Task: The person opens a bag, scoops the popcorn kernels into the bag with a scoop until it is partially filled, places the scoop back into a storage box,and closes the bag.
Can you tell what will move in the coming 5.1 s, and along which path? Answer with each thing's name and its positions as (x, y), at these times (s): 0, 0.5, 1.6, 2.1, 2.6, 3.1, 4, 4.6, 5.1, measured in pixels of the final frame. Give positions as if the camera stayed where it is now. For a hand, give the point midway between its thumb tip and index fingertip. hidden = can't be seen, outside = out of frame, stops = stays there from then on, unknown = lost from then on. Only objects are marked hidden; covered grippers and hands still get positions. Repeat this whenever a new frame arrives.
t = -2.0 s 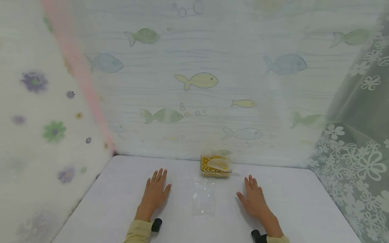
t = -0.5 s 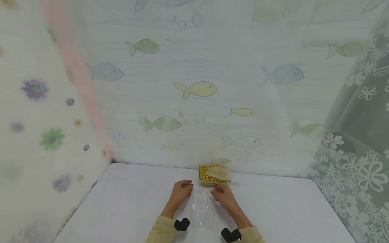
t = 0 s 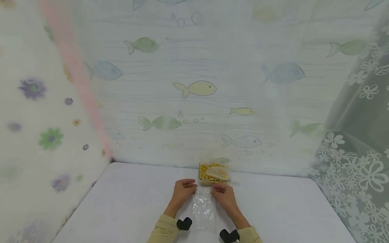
clear plastic bag: (204, 209) (203, 211) (201, 203) (203, 201) (202, 204) (204, 204) (201, 190) (200, 186) (201, 186)
left hand: (194, 185) (196, 188) (189, 181) (197, 183) (198, 186) (198, 186) (192, 181) (193, 172) (192, 174)
right hand: (210, 189) (209, 187) (203, 192) (203, 191) (201, 194) (203, 192) (210, 175) (203, 177) (206, 177)

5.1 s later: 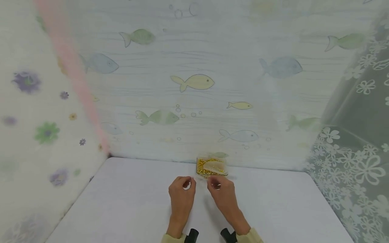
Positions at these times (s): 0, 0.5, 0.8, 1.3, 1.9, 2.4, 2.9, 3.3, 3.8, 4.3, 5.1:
clear plastic bag: (201, 190) (205, 198) (204, 198) (203, 198) (204, 195) (204, 196) (202, 199) stops
left hand: (191, 178) (195, 190) (195, 193) (193, 193) (196, 191) (195, 190) (191, 195) stops
right hand: (206, 180) (208, 188) (208, 188) (208, 187) (205, 190) (205, 190) (206, 189) (205, 189) (205, 188) (204, 189) (203, 191)

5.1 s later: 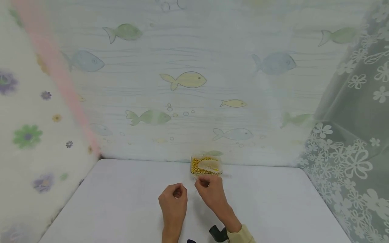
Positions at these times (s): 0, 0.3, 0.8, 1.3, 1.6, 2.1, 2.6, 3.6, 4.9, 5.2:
right hand: (194, 183) (195, 183) (197, 182) (205, 176) (211, 177) (225, 180) (230, 173) (227, 162) (227, 155) (227, 158)

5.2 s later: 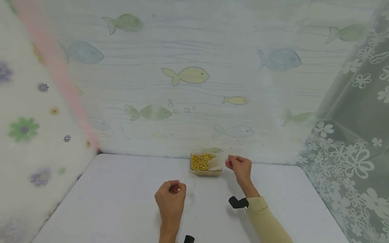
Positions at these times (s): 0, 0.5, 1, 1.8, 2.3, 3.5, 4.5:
translucent plastic scoop: (217, 162) (214, 163) (209, 161) (211, 160) (210, 160) (207, 174) (203, 181)
right hand: (227, 156) (226, 159) (223, 162) (227, 158) (226, 159) (224, 168) (217, 171)

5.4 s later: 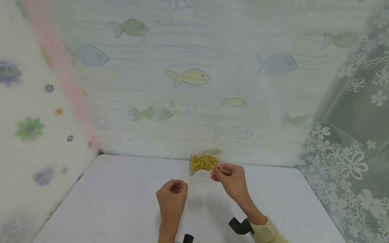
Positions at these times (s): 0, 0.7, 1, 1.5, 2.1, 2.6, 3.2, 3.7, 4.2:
translucent plastic scoop: (200, 179) (210, 172) (216, 165) (219, 161) (215, 162) (212, 163) (210, 160) (212, 161) (209, 165)
right hand: (211, 169) (229, 163) (235, 160) (232, 156) (225, 160) (226, 163) stops

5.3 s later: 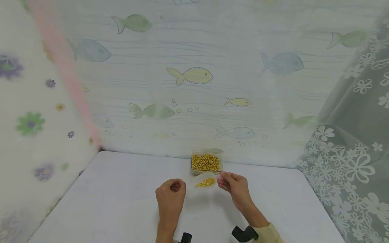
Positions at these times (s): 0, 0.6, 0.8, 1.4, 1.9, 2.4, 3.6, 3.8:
translucent plastic scoop: (204, 180) (201, 179) (201, 179) (203, 181) (210, 172) (213, 162) stops
right hand: (219, 173) (216, 168) (216, 169) (218, 173) (229, 167) (232, 160) (226, 158) (226, 161)

